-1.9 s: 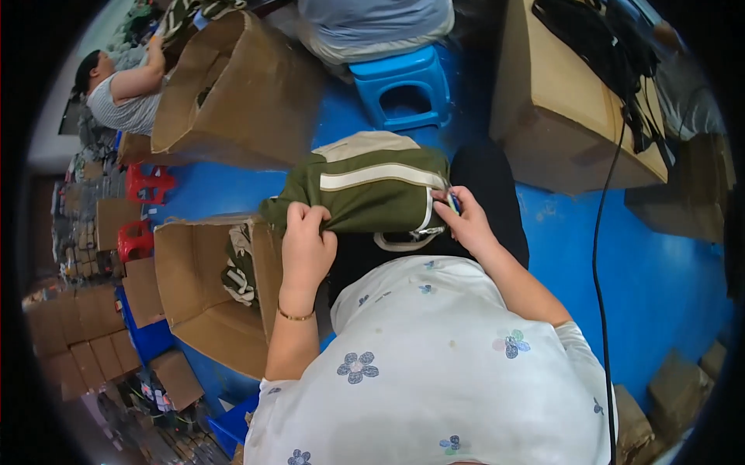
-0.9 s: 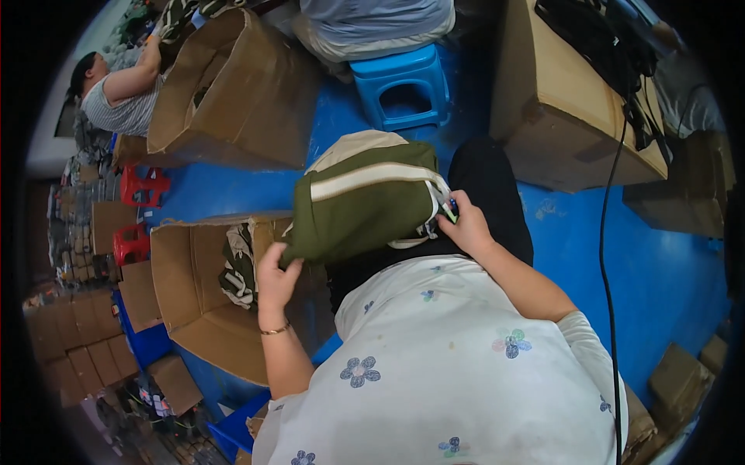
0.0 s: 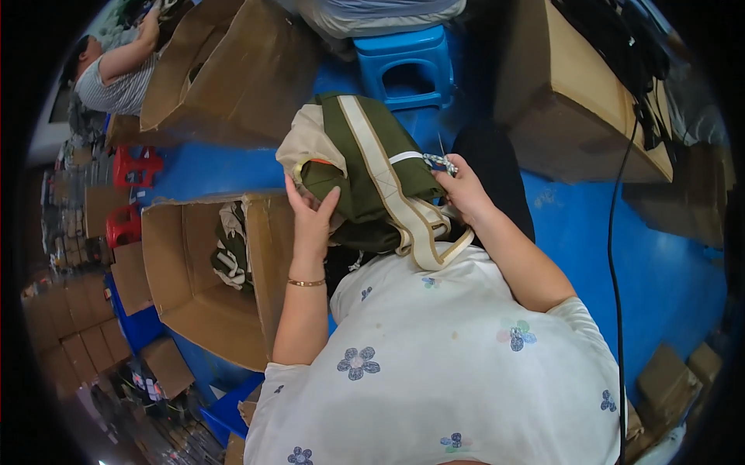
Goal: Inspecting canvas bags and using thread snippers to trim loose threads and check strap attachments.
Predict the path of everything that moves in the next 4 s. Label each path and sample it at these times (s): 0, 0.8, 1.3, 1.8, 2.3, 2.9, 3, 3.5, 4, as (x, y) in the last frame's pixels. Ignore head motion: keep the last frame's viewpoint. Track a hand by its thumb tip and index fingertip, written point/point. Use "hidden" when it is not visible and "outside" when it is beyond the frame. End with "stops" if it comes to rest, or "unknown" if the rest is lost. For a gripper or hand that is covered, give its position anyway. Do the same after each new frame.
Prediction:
olive green canvas bag with cream straps: (363, 174) (408, 148) (425, 162) stops
small thread snippers: (447, 163) (522, 201) (554, 202) (557, 216) (507, 236) stops
left hand: (333, 190)/(292, 174) (407, 203)/(404, 172) (444, 264)/(455, 218) (482, 229)/(484, 218) (481, 226)/(481, 227) stops
right hand: (433, 171)/(436, 165) (524, 203)/(499, 212) (548, 203)/(530, 203) (542, 219)/(532, 220) (507, 253)/(516, 223) (506, 244)/(509, 220) (508, 246)/(511, 221) stops

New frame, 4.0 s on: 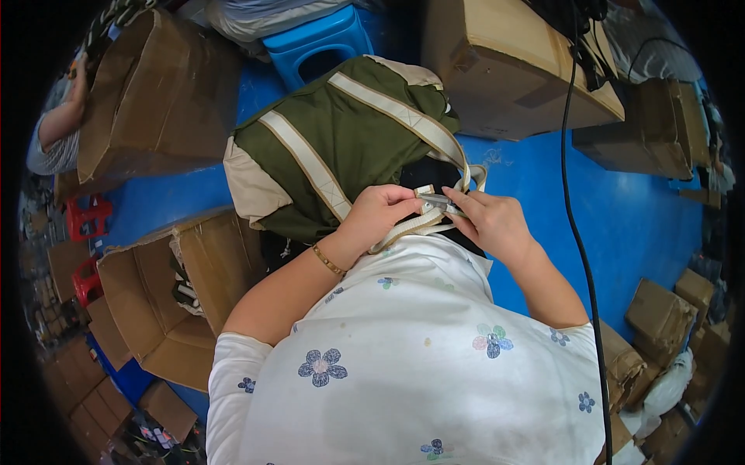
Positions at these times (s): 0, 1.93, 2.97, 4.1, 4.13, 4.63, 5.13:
small thread snippers: (441, 202) (440, 175) (432, 175) (425, 175) (425, 174) (447, 171) (456, 193)
left hand: (420, 204)/(423, 204) (413, 200)/(412, 199) (406, 196)/(413, 201) (391, 186)/(402, 194) (391, 186)/(402, 193) (402, 198)/(387, 187) (414, 217)/(420, 202)
right hand: (456, 217)/(449, 191) (425, 190)/(433, 173) (417, 194)/(421, 177) (417, 197)/(419, 177) (417, 197)/(420, 177) (433, 184)/(440, 171) (437, 212)/(443, 195)

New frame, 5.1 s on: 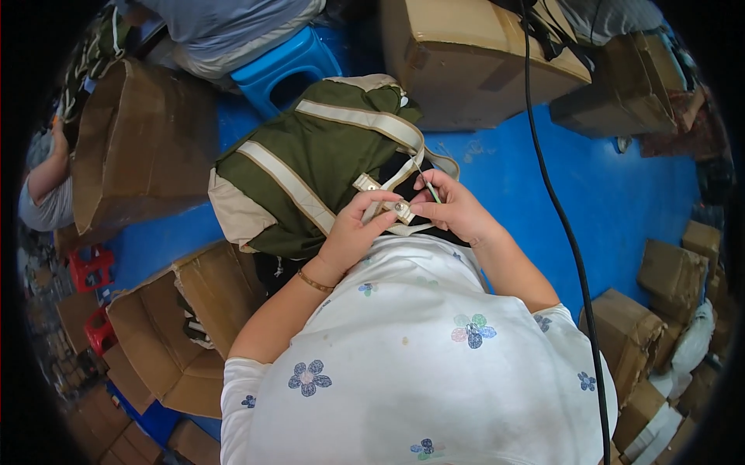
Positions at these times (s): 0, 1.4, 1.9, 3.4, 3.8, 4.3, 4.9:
small thread snippers: (428, 186) (420, 178) (406, 199) (411, 206) (413, 208) (416, 208) (409, 209)
left hand: (392, 217)/(396, 201) (384, 218)/(388, 201) (368, 213)/(371, 210) (378, 221)/(380, 219) stops
right hand: (413, 208)/(416, 190) (397, 197)/(407, 180) (406, 220)/(398, 198) (423, 226)/(408, 203) (425, 224)/(407, 204) (425, 223)/(409, 206) (419, 222)/(408, 203)

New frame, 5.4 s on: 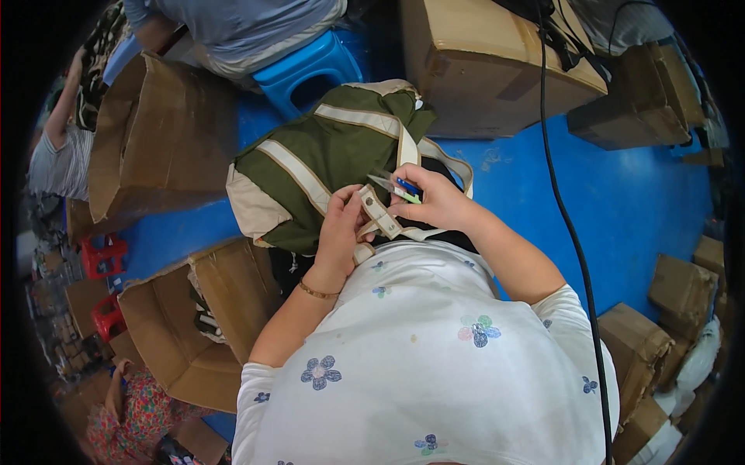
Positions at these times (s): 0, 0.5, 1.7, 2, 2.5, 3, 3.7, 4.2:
olive green canvas bag with cream straps: (332, 166) (329, 168) (332, 170) (331, 171) (329, 171) (329, 167) (307, 180) (289, 200)
small thread snippers: (398, 187) (407, 186) (426, 212) (421, 221) (418, 221) (416, 188) (431, 134) (404, 148)
left hand: (358, 199)/(366, 192) (387, 225)/(382, 204) (391, 229)/(388, 215) (390, 230)/(390, 216) (394, 236)/(395, 221) (383, 223)/(383, 207) (313, 267)/(315, 267) (298, 312)/(301, 306)
right hand: (394, 214)/(394, 192) (397, 209)/(400, 188) (430, 228)/(424, 206) (426, 236)/(419, 213) (427, 231)/(420, 215) (410, 212)/(415, 191) (423, 142)/(427, 129) (392, 159)/(398, 144)

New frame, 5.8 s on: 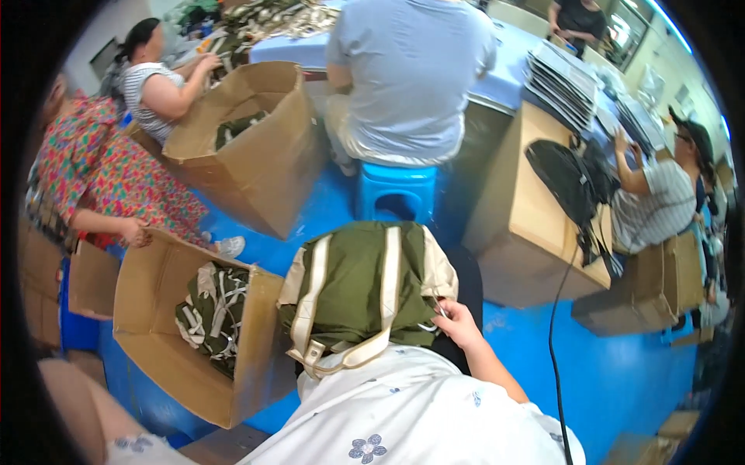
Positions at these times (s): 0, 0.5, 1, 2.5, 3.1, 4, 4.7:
small thread snippers: (440, 309) (436, 311) (435, 316) (442, 314) (442, 315) hidden (469, 299)
right hand: (432, 318)/(433, 315) (426, 320)/(428, 316) (427, 325)/(428, 319) (431, 324)/(434, 319) (433, 323)/(438, 321) (443, 312)/(442, 311) (460, 309)/(466, 303)

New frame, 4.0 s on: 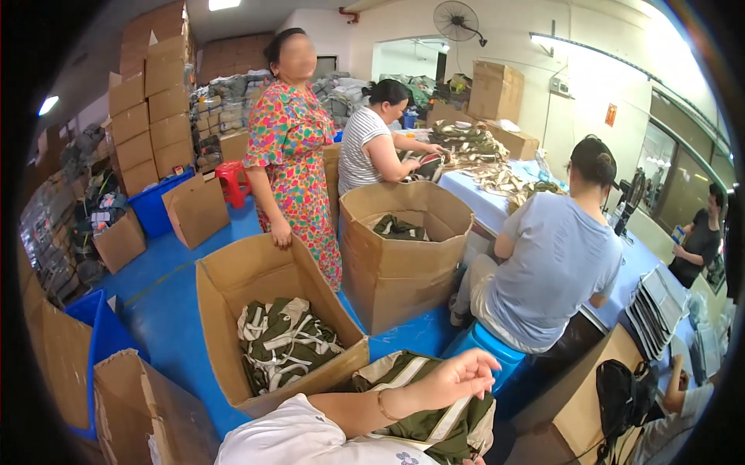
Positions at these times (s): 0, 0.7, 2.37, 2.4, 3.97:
olive green canvas bag with cream straps: (428, 405) (435, 402) (445, 406) (445, 406) (452, 407)
left hand: (487, 383)/(497, 369) (451, 460)/(463, 448) (441, 464)/(465, 456) outside/(466, 457) outside
right hand: (470, 456)/(470, 455) (483, 461)/(491, 458) outside/(495, 463) stops

